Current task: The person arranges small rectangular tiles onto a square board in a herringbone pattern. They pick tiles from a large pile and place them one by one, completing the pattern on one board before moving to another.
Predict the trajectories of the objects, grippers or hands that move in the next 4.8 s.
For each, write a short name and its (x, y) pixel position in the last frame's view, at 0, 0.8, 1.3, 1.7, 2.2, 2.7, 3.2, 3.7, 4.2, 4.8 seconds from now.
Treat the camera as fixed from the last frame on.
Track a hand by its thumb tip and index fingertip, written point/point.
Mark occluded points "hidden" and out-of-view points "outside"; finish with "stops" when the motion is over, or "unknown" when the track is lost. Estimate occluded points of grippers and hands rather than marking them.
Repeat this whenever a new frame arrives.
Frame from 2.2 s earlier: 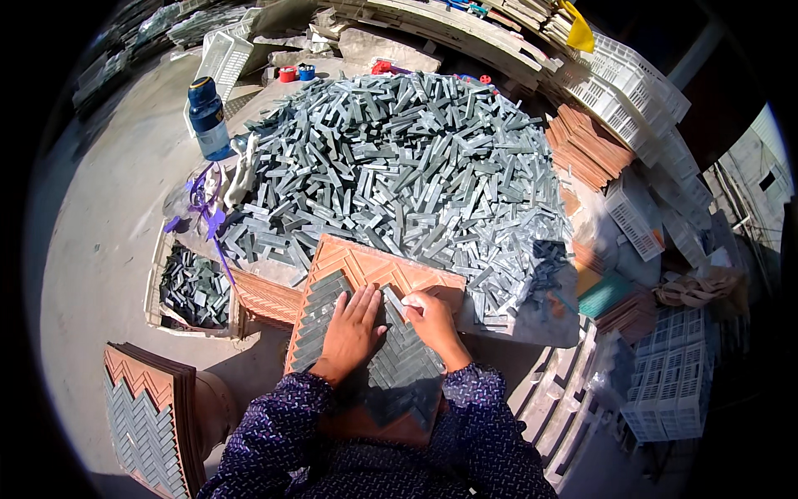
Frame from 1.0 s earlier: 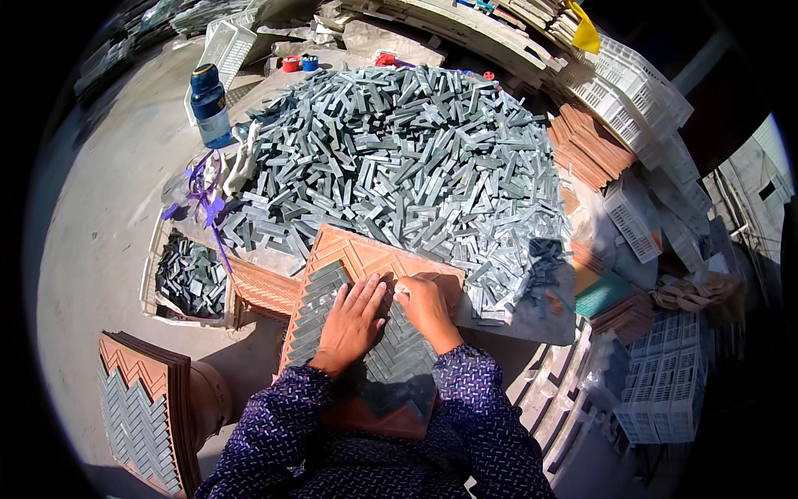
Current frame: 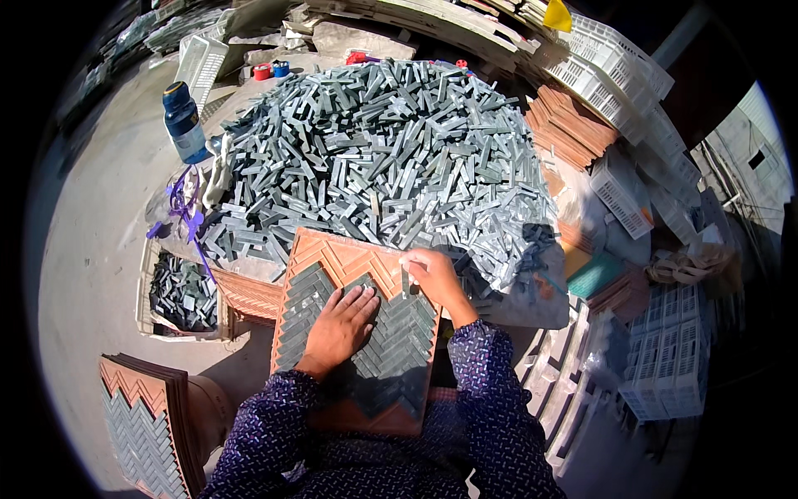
orange herringbone mould board: (357, 331) (358, 334) (360, 336) (357, 335) (364, 349) (361, 346) stops
small grey rectangular tile: hidden hidden hidden hidden hidden (391, 249) (370, 246) (353, 275) (346, 286) hidden
right hand: (406, 265)/(404, 260) (469, 262)/(476, 244) (410, 334)/(438, 301) (430, 365)/(432, 349) (435, 368)/(444, 354) (392, 256)/(392, 252) (368, 256)/(372, 244) (353, 276)/(342, 258) (348, 285)/(337, 269) (370, 235)/(370, 221)

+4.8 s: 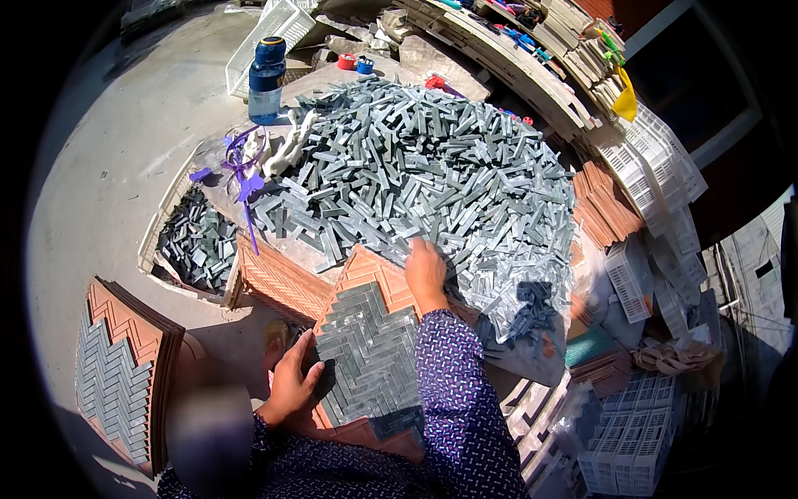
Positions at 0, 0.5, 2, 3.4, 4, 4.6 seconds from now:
small grey rectangular tile: hidden (419, 315) (451, 326) (452, 332) hidden hidden
left hand: (319, 365)/(307, 331) (314, 366)/(303, 334) (306, 363)/(297, 332) (300, 358)/(291, 333) stops
right hand: (409, 255)/(413, 243) (423, 316)/(424, 309) (463, 316)/(460, 314) (450, 319)/(449, 312) (442, 323)/(444, 308) (447, 318)/(453, 305)

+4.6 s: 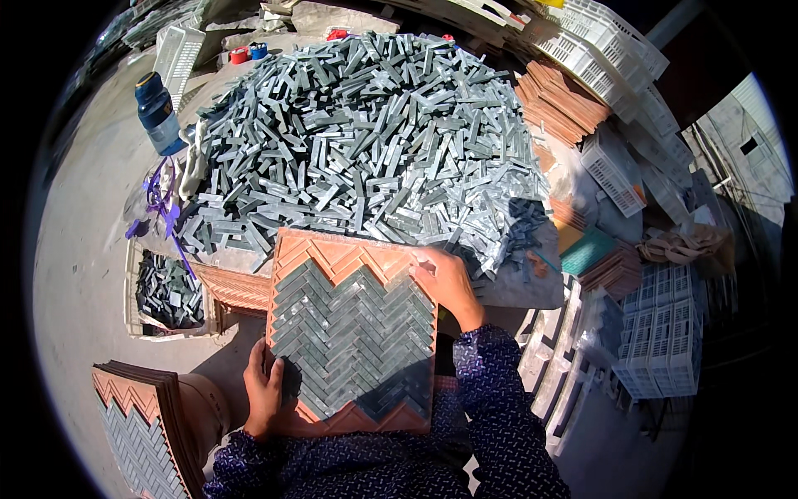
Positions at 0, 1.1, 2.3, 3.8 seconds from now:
left hand: (278, 361)/(265, 340) (329, 385)/(313, 349) (205, 358)/(201, 345) (397, 325)/(389, 280)
right hand: (416, 270)/(418, 254) (351, 354)/(354, 344) (416, 259)/(417, 259) (448, 279)/(461, 271)

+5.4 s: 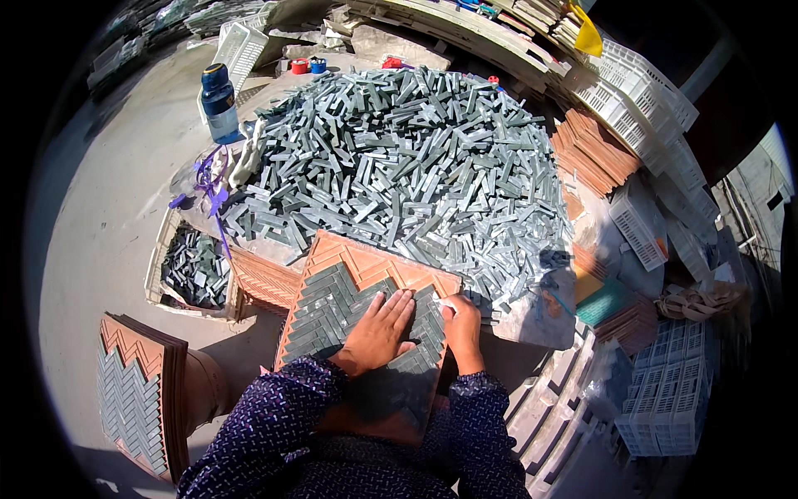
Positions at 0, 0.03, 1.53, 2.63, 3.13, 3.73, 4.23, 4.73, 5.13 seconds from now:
orange herringbone mould board: hidden hidden (280, 301) (238, 319) (161, 267) (253, 174) (415, 279) (359, 370) (366, 345)
left hand: (416, 348)/(412, 302) (416, 347)/(411, 302) (281, 297)/(278, 300) (211, 300)/(209, 297) (115, 241)/(115, 235) (117, 179)/(120, 179) (314, 342)/(329, 270) (273, 342)/(274, 353) (294, 319)/(290, 309)
right hand: (444, 307)/(444, 298) (444, 307)/(444, 298) (476, 383)/(476, 377) (469, 380)/(467, 374) (445, 368)/(444, 363) (339, 374)/(362, 325) (484, 300)/(468, 276) (442, 352)/(446, 332) (447, 340)/(460, 321)

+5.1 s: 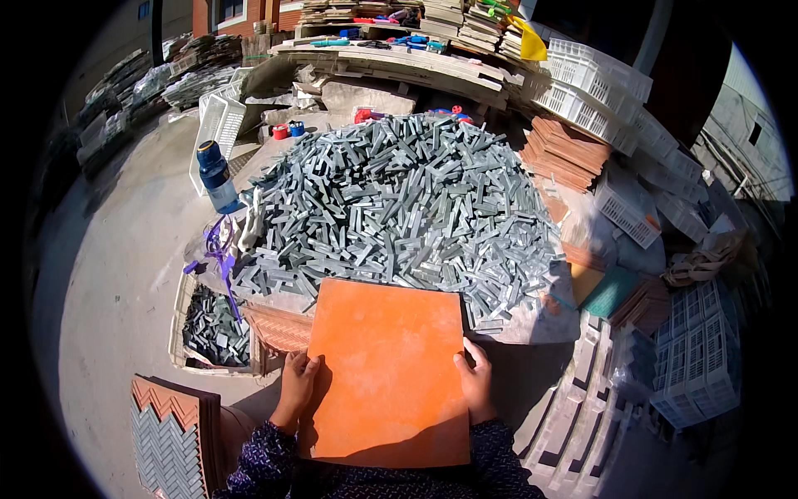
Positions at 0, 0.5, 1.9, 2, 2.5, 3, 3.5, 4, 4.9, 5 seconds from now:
orange herringbone mould board: (385, 372) (383, 374) (378, 354) (376, 356) (376, 359) (377, 356) (397, 353) (373, 363) stops
left hand: (317, 359)/(312, 351) (318, 364)/(324, 367) (330, 292)/(331, 271) (329, 295)/(331, 274) unknown
right hand: (458, 354)/(466, 335) (450, 363)/(446, 359) (418, 292)/(428, 275) (418, 296)/(428, 279) (415, 298)/(427, 285) (435, 359)/(450, 338) (439, 350)/(449, 328) (419, 290)/(422, 279) (435, 341)/(450, 315) (433, 343)/(449, 318)

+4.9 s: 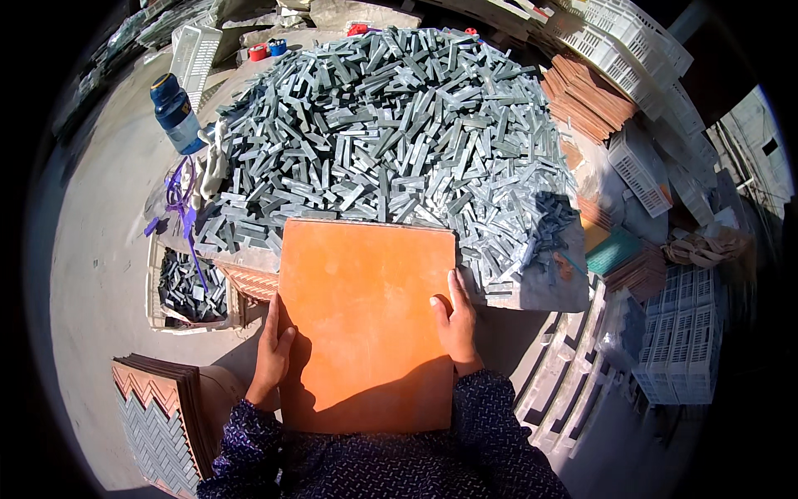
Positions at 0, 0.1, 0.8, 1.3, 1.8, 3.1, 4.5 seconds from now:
orange herringbone mould board: (368, 223) (371, 226) (369, 235) (372, 331) (367, 332) (355, 303) (322, 335)
orange herringbone mould board: (367, 327) (367, 329) (368, 337) (369, 330) (365, 330) hidden (325, 422)
left hand: (291, 333)/(276, 297) (291, 334)/(276, 298) (314, 255)/(311, 229) (299, 292)/(303, 291) (315, 313)/(321, 309) (285, 297)/(295, 273) (132, 365)/(168, 248)
right hand: (434, 301)/(453, 271) (432, 303)/(452, 275) (414, 259)/(425, 239) (438, 317)/(448, 304) (436, 331)/(424, 319) (432, 311)/(427, 291) (559, 428)/(578, 303)

